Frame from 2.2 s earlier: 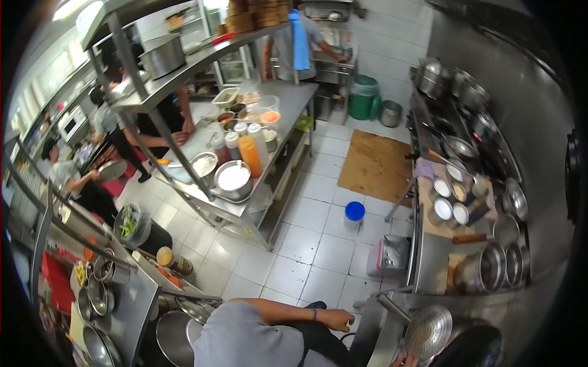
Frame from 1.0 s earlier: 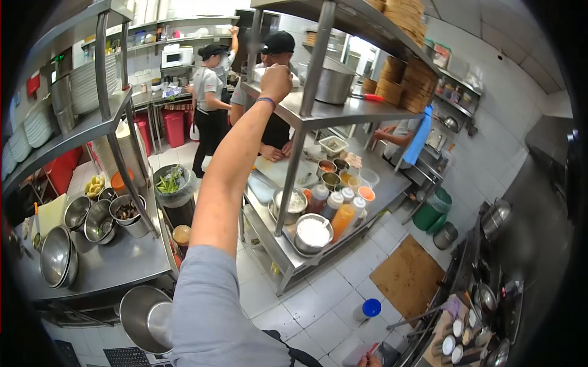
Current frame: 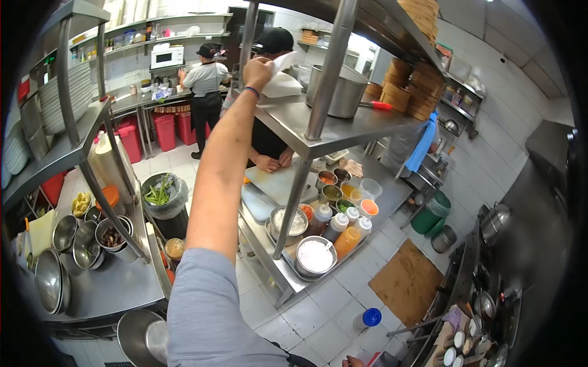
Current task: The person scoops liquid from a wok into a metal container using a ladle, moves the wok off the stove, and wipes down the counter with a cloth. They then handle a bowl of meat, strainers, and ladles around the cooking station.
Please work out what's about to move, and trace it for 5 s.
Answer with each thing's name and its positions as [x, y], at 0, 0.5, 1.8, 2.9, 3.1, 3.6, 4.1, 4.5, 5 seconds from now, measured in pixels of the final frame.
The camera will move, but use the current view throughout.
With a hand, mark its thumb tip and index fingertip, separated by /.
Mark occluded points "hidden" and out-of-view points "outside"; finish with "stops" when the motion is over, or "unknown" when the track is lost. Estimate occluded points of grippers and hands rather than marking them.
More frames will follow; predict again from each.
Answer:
white paper towel: [282, 62] [286, 115] outside outside outside outside outside outside outside
left hand: [271, 62]/[271, 62] [252, 156]/[259, 140] outside outside outside stops
right hand: [344, 361]/[349, 356] outside outside outside outside outside stops

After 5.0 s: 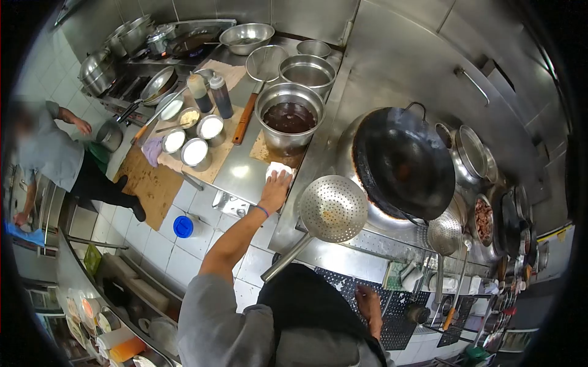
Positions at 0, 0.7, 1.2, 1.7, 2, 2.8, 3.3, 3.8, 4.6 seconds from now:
white paper towel: [279, 172] [275, 156] [282, 166] [279, 165] stops
left hand: [285, 187]/[289, 175] [278, 164]/[277, 156] [282, 176]/[281, 164] [272, 169]/[267, 159] [272, 175]/[274, 169] [273, 160]/[271, 156] [289, 169]/[291, 163] [269, 189]/[272, 182] [283, 205]/[287, 218]
right hand: [356, 293]/[359, 287] [355, 296]/[357, 290] [355, 293]/[358, 288] [355, 290]/[358, 284] [348, 289]/[352, 283] [349, 284]/[352, 279] [351, 283]/[354, 277] [359, 286]/[361, 281] [349, 286]/[351, 281]

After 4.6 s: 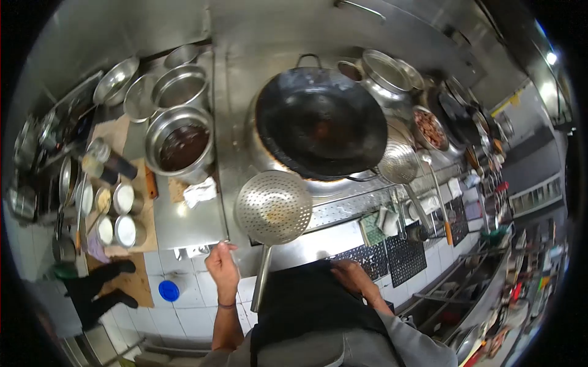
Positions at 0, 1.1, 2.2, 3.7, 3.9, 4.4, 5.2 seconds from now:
left hand: [220, 244]/[234, 251] [352, 254]/[349, 257] [361, 247]/[362, 242] [332, 273]/[331, 271] [378, 317]/[376, 312] [457, 363]/outside [495, 312]/[511, 324]
right hand: [333, 270]/[333, 263] [442, 209]/[442, 210] [444, 234]/[441, 230] [396, 261]/[389, 256] [393, 264]/[386, 258] [397, 267]/[391, 261] [413, 250]/[408, 244]

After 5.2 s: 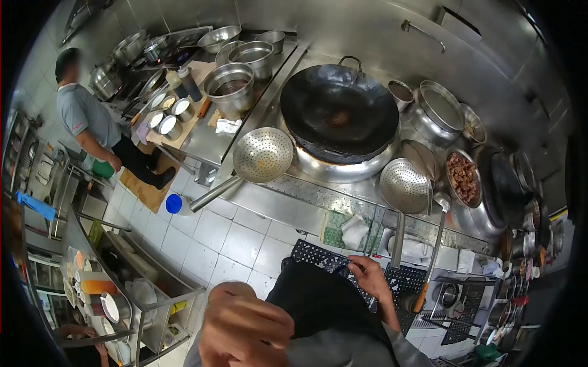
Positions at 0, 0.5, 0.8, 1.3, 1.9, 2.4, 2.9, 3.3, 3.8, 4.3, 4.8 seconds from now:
steel pot of dark liquid: [231, 90] [231, 90] [231, 90] [231, 90] [231, 90] [230, 87] [233, 82] [236, 80] stops
left hand: outside [180, 250]/[176, 245] [154, 204]/[156, 202] [186, 153]/[187, 153] [208, 97]/[208, 103] [212, 95]/[210, 99] [216, 89]/[215, 92] [216, 90]/[218, 95] [223, 113]/[223, 113] [211, 121]/[210, 118] [215, 141]/[217, 125]
right hand: [351, 266]/[351, 258] [325, 263]/[326, 254] [305, 261]/[305, 253] [298, 216]/[298, 210] [226, 105]/[227, 112] [231, 95]/[229, 103] [233, 88]/[229, 94] [236, 90]/[234, 97] [226, 134]/[226, 138] [230, 154]/[231, 157] [229, 169]/[229, 170]

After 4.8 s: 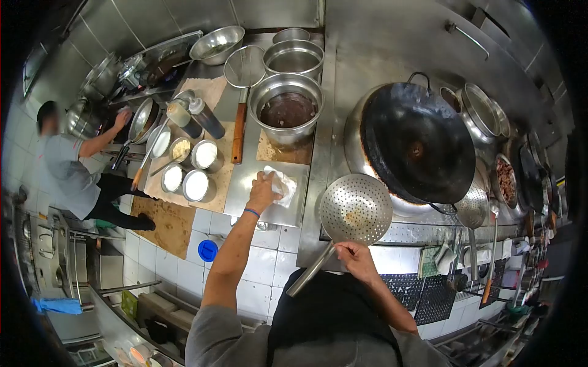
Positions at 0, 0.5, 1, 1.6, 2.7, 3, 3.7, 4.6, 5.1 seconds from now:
white paper towel: [280, 186] [277, 187] [268, 186] [268, 186] [268, 186] [268, 186] [268, 186] hidden hidden
steel bowl of meat: [505, 181] [505, 181] [505, 181] [507, 181] [536, 180] [536, 188] [323, 202] [267, 187] [269, 185]
left hand: [278, 197]/[273, 175] [280, 199]/[276, 178] [255, 207]/[242, 194] [255, 298]/[242, 298] [291, 255]/[282, 246] [403, 232]/[406, 224] [269, 292]/[273, 286] [260, 279]/[262, 276] [270, 257]/[269, 250]
right hand: [339, 248]/[335, 248] [356, 255]/[352, 252] [498, 221]/[495, 221] [508, 188]/[506, 188] [538, 206]/[535, 203] [540, 223]/[537, 220] [376, 234]/[375, 233] [291, 208]/[291, 207] [361, 261]/[355, 258]

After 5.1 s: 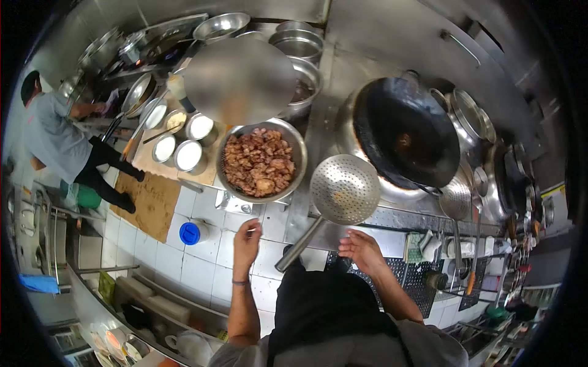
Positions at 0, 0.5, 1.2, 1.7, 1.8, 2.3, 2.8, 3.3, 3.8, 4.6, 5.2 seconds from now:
perforated steel skimmer: [457, 197] [457, 197] [458, 198] [466, 191] [480, 180] [488, 183] [492, 215] [503, 237] [500, 227] [481, 174] [486, 175]
left hand: [260, 228]/[258, 222] [351, 261]/[348, 254] [398, 278]/[393, 274] [390, 276]/[384, 275] [390, 276]/[383, 275] [416, 287]/[415, 285] [502, 194]/[499, 192] [482, 166]/[481, 164] [493, 162]/[493, 162] [473, 226]/[468, 217] [389, 240]/[387, 230]
right hand: [351, 235]/[345, 233] [411, 274]/[405, 267] [455, 256]/[465, 248] [476, 271]/[476, 257] [486, 259]/[488, 245] [492, 235]/[495, 224] [487, 270]/[491, 261] [490, 288]/[492, 280] [490, 278]/[491, 272] [484, 219]/[488, 212] [480, 239]/[485, 231]

